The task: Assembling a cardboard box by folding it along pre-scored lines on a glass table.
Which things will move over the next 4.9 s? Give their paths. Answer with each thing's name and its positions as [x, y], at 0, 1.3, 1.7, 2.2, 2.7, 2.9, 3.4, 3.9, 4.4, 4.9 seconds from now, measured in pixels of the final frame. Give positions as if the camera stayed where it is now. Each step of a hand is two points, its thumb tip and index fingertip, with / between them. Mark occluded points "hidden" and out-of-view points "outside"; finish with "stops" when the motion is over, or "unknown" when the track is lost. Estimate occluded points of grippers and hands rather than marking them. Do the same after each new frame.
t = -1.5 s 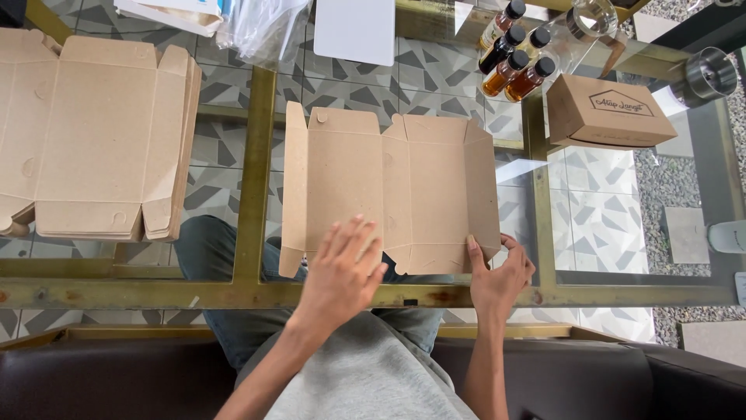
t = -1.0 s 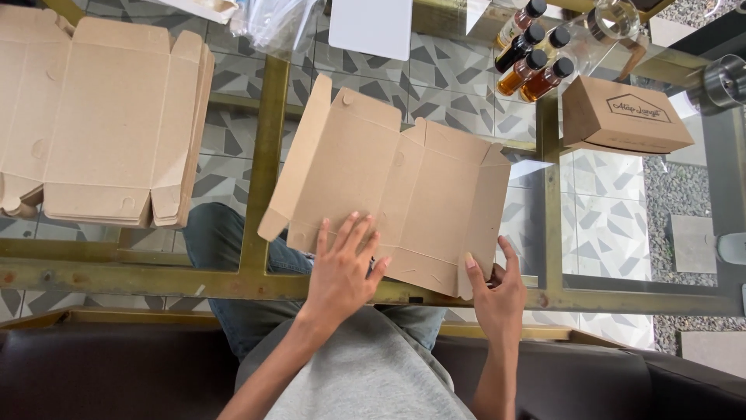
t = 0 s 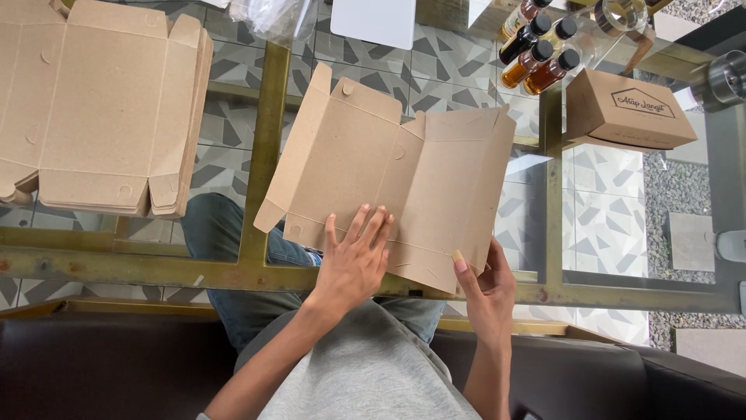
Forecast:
flat brown cardboard box blank: [393, 181] [393, 183] [389, 185] [377, 196] [379, 220] [378, 221] [374, 228] [380, 223] stops
left hand: [384, 250]/[391, 219] [378, 253]/[380, 228] [354, 253]/[355, 227] [364, 335]/[387, 254] [330, 291]/[365, 285] [328, 294]/[359, 289] [318, 293]/[330, 283] [326, 283]/[327, 256] [329, 284]/[332, 260] [306, 272]/[331, 267]
right hand: [457, 257]/[477, 228] [474, 250]/[492, 231] [465, 257]/[491, 237] [426, 333]/[427, 278] [427, 295]/[446, 269] [443, 291]/[458, 270] [453, 299]/[476, 275] [447, 309]/[468, 289] [441, 305]/[462, 305] [443, 318]/[453, 320]

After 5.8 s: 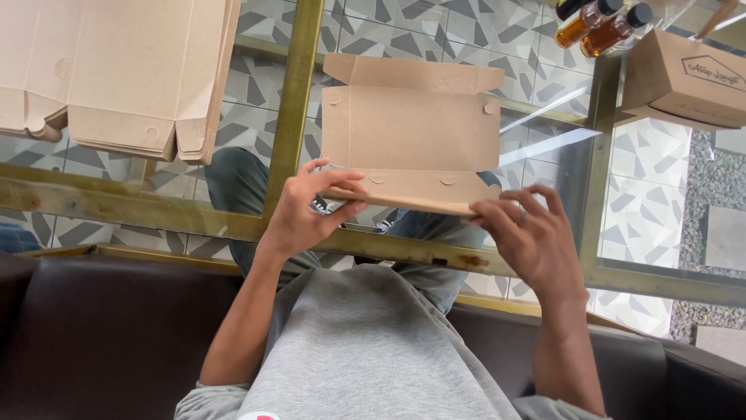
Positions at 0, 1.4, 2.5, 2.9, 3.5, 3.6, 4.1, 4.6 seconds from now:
flat brown cardboard box blank: [411, 157] [414, 135] stops
left hand: [364, 206]/[365, 179] [361, 152]/[357, 118] [374, 178]/[381, 141] [371, 180]/[378, 140] [376, 180]/[379, 142] [377, 180]/[379, 142] [431, 191]/[431, 147] [390, 195]/[383, 140]
right hand: [475, 219]/[472, 209] [429, 165]/[442, 122] [400, 189]/[419, 142] [371, 188]/[381, 144] [402, 194]/[416, 146] [411, 192]/[426, 147] [422, 191]/[438, 151] [421, 190]/[438, 149]

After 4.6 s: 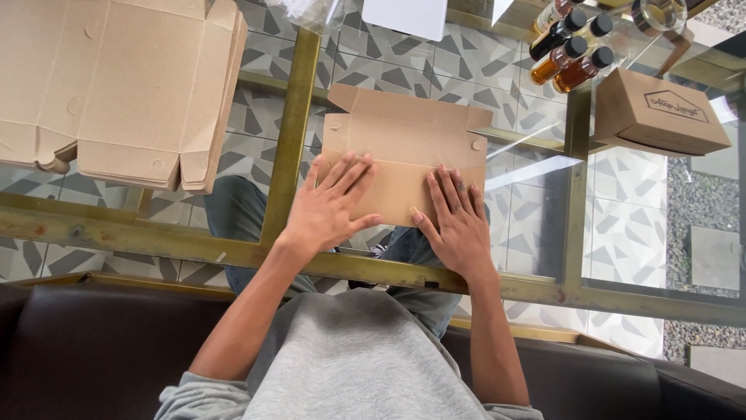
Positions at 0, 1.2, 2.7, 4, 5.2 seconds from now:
left hand: [383, 219]/[375, 169] [360, 207]/[364, 167] [368, 210]/[369, 167] [381, 202]/[377, 164] [359, 204]/[364, 168]
right hand: [413, 215]/[427, 176] [397, 219]/[410, 172] [402, 214]/[415, 172] [419, 222]/[419, 184] [403, 214]/[403, 177]

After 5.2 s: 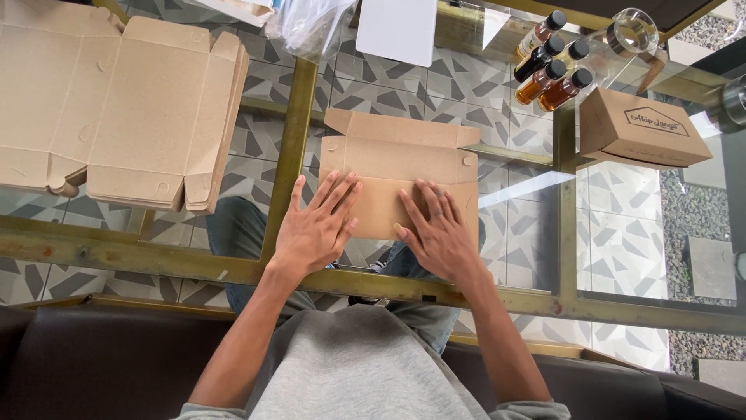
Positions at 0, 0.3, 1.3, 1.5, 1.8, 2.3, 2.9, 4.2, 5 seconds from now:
left hand: [356, 220]/[360, 186] [351, 220]/[357, 185] [376, 217]/[365, 182] [412, 221]/[405, 182] [398, 233]/[396, 189] [363, 235]/[358, 183] [352, 217]/[359, 185] [396, 229]/[392, 186] [354, 219]/[361, 184]
right hand: [399, 229]/[398, 194] [355, 227]/[355, 186] [413, 235]/[422, 188] [413, 237]/[423, 187] [413, 237]/[423, 187] [409, 235]/[418, 188] [357, 235]/[362, 185] [411, 235]/[426, 185] [357, 228]/[357, 185]

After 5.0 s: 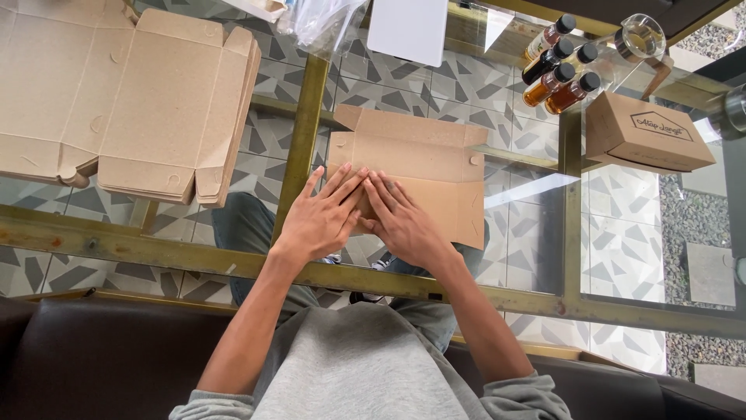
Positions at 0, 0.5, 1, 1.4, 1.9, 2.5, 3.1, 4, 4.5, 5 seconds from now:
flat brown cardboard box blank: [406, 177] [407, 177] [408, 177] [405, 184] [401, 194] [414, 191] [396, 190] [384, 181] [391, 187] [399, 183]
left hand: [362, 216]/[369, 182] [360, 213]/[373, 183] [363, 216]/[369, 178] [359, 227]/[342, 172] [368, 265]/[377, 237] [412, 286]/[421, 242] [377, 255]/[366, 224] [377, 265]/[369, 231] [311, 271]/[318, 256] [316, 267]/[319, 256]
right hand: [364, 225]/[365, 183] [387, 236]/[396, 181] [426, 238]/[441, 185] [430, 240]/[445, 180] [469, 219]/[478, 216] [455, 260]/[434, 243] [459, 282]/[468, 263] [466, 259]/[466, 249] [485, 251]/[488, 243] [516, 237]/[519, 236]

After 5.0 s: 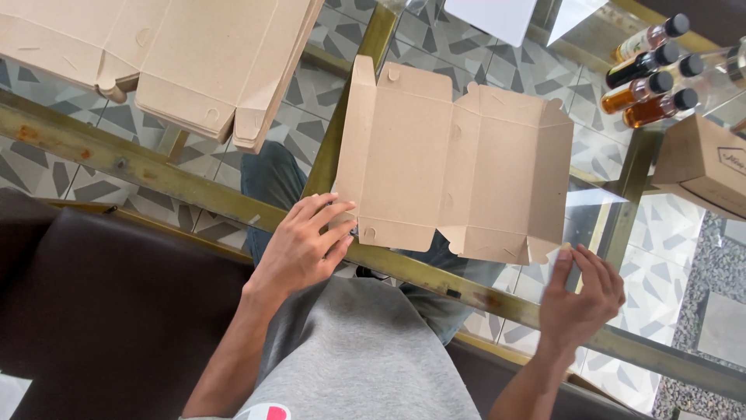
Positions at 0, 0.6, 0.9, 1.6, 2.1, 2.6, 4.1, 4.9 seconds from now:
flat brown cardboard box blank: [455, 166] [470, 167] [498, 170] [497, 162] [499, 156] [502, 163] stops
left hand: [349, 235]/[355, 224] [381, 118]/[373, 96] [414, 102]/[413, 64] [413, 98]/[430, 49] [420, 92]/[438, 69] [417, 87]/[437, 65] [411, 84]/[430, 89] [428, 83]/[436, 42]
right hand: [565, 251]/[568, 251] [496, 230]/[526, 208] [519, 221]/[541, 212] [447, 85]/[446, 69] [444, 81]/[441, 70] [436, 113]/[429, 106] [434, 112]/[427, 107] [431, 118]/[424, 108]

